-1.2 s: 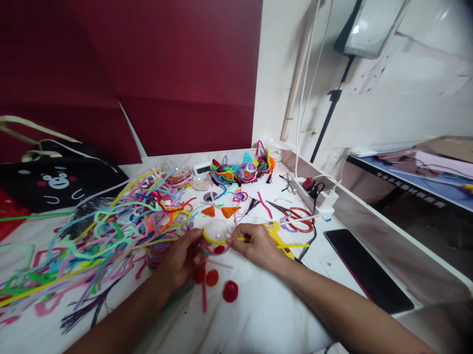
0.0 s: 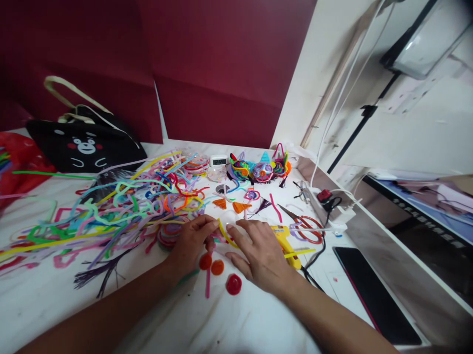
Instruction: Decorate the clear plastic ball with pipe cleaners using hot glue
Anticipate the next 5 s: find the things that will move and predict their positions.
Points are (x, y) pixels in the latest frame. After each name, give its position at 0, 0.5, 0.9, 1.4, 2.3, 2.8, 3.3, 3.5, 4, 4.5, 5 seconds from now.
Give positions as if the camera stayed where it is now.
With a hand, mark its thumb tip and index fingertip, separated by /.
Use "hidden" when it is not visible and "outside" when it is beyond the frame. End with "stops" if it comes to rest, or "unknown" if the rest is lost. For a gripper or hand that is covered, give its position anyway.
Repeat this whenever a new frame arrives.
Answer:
yellow pipe cleaner: (232, 242) (223, 226) (223, 226) (223, 227) (223, 227) (237, 246) (249, 249) (251, 248) (251, 245) (257, 244) (262, 238)
right hand: (228, 254)/(227, 229) (230, 246)/(223, 229) (233, 245)/(224, 230) (233, 246)/(224, 230) (231, 246)/(225, 231) (234, 251)/(233, 229) (254, 254)/(244, 243) (256, 253)/(247, 242) (257, 248)/(249, 238) (259, 247)/(251, 234) (270, 243)/(260, 234)

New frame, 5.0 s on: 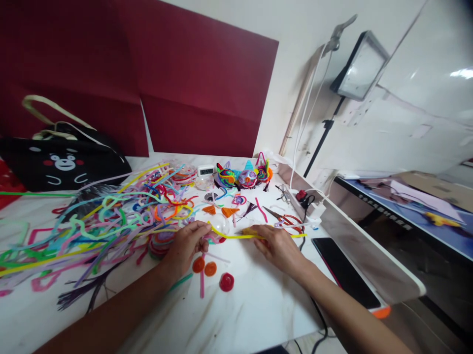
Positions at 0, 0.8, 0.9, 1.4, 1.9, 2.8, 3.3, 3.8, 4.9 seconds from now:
yellow pipe cleaner: (250, 236) (254, 244) (249, 244) (248, 235) (258, 244) (262, 275) (262, 279) (261, 279) (258, 280)
yellow hot glue gun: (271, 229) (271, 229) (271, 229) (264, 232) (266, 221) (249, 231) (244, 234) (246, 236) (242, 234)
left hand: (214, 227)/(209, 231) (211, 224)/(206, 226) (211, 224)/(206, 225) (207, 221)/(199, 224) (206, 222)/(200, 226) (211, 226)/(206, 230) stops
right hand: (257, 241)/(248, 233) (288, 266)/(282, 262) (287, 278)/(279, 273) (272, 247)/(272, 244) (272, 232)/(278, 236) (254, 249)/(256, 241) (251, 253)/(249, 243) (253, 256)/(250, 245) (249, 254)/(247, 243)

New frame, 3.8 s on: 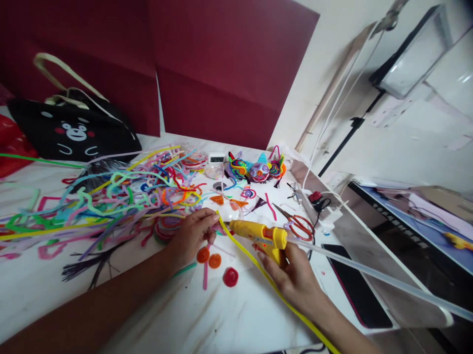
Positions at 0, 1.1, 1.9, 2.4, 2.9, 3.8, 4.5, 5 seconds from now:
yellow pipe cleaner: (271, 281) (267, 281) (263, 279) (262, 277) (262, 275) stops

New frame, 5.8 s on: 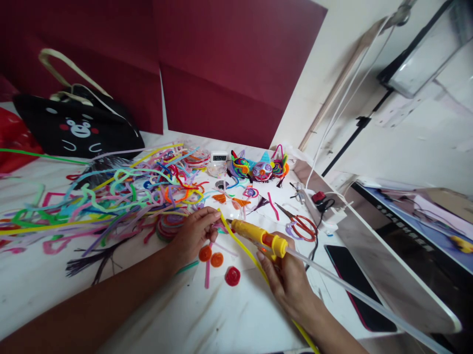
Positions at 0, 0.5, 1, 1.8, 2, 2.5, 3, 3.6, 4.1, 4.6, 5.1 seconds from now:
yellow pipe cleaner: (263, 273) (266, 276) (270, 264) (250, 242) (245, 238) (233, 227) (232, 225) (230, 224) (234, 227) (238, 233) (266, 255)
yellow hot glue gun: (261, 236) (264, 237) (287, 234) (275, 263) (302, 286) (302, 286) (302, 286) (302, 286) (302, 286) (302, 286) (277, 247)
right hand: (263, 257)/(262, 245) (265, 259)/(264, 247) (281, 247)/(285, 241) (259, 242)/(256, 235) (236, 240)/(238, 231) (238, 231)/(238, 234) (239, 230)/(239, 237) (236, 231)/(238, 240) (241, 232)/(241, 238) (245, 237)/(242, 239) (283, 253)/(288, 252)

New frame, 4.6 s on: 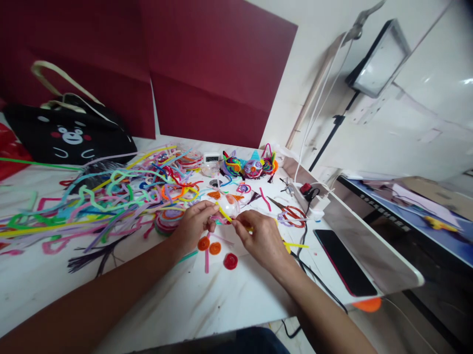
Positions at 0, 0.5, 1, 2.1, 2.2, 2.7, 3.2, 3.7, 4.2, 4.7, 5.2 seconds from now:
yellow pipe cleaner: (232, 220) (258, 237) (259, 236) (265, 245) (265, 245) (264, 245) (264, 245) (264, 245) (264, 246) (264, 242) (259, 240)
yellow hot glue gun: (285, 244) (267, 228) (273, 219) (259, 201) (259, 201) (257, 201) (256, 200) (256, 200) (258, 198) (276, 203) (268, 218)
right hand: (239, 222)/(236, 225) (275, 238)/(280, 237) (286, 227)/(287, 225) (272, 222)/(275, 211) (272, 222)/(274, 210) (270, 223)/(272, 212) (269, 222)/(271, 211) (270, 221)/(269, 210) (270, 220)/(272, 209) (285, 218)/(290, 211) (280, 227)/(280, 223)

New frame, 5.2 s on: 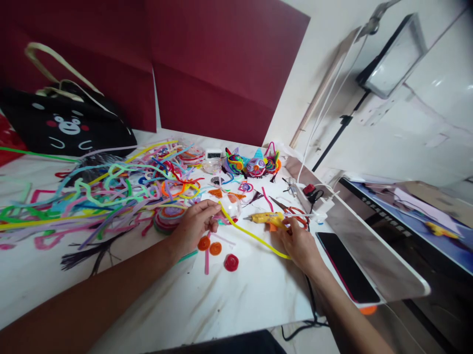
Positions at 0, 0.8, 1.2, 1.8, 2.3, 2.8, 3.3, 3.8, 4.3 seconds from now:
yellow pipe cleaner: (262, 242) (228, 215) (229, 212) (232, 209) (234, 212) (233, 216) (232, 217) stops
yellow hot glue gun: (271, 219) (285, 225) stops
right hand: (282, 228)/(282, 224) (233, 218)/(235, 223) (236, 215)/(237, 224) (238, 212)/(240, 220) (240, 214)/(244, 221) (240, 218)/(245, 226) (239, 219)/(245, 226) stops

